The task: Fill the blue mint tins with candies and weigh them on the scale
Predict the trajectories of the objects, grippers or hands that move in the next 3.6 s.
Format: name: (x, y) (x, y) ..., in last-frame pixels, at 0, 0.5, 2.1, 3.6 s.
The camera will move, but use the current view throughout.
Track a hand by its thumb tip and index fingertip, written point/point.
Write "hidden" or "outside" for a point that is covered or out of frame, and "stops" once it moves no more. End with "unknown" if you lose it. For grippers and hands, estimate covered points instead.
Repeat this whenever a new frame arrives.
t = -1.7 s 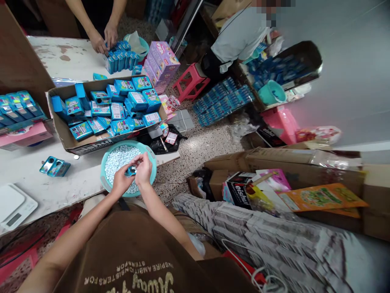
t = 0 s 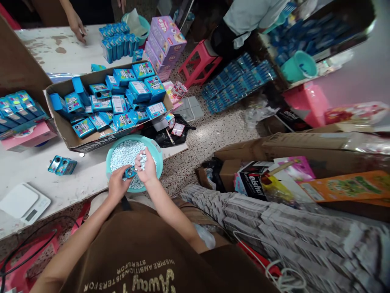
blue mint tin: (129, 173) (129, 171) (70, 176) hidden
handful of white candies: (142, 160) (136, 163) (146, 175) hidden
left hand: (130, 176)/(131, 166) (131, 176)/(133, 164) (74, 178)/(63, 178) (118, 120)/(112, 112)
right hand: (145, 147)/(141, 154) (144, 150)/(138, 161) (145, 164)/(146, 170) (126, 160)/(126, 163)

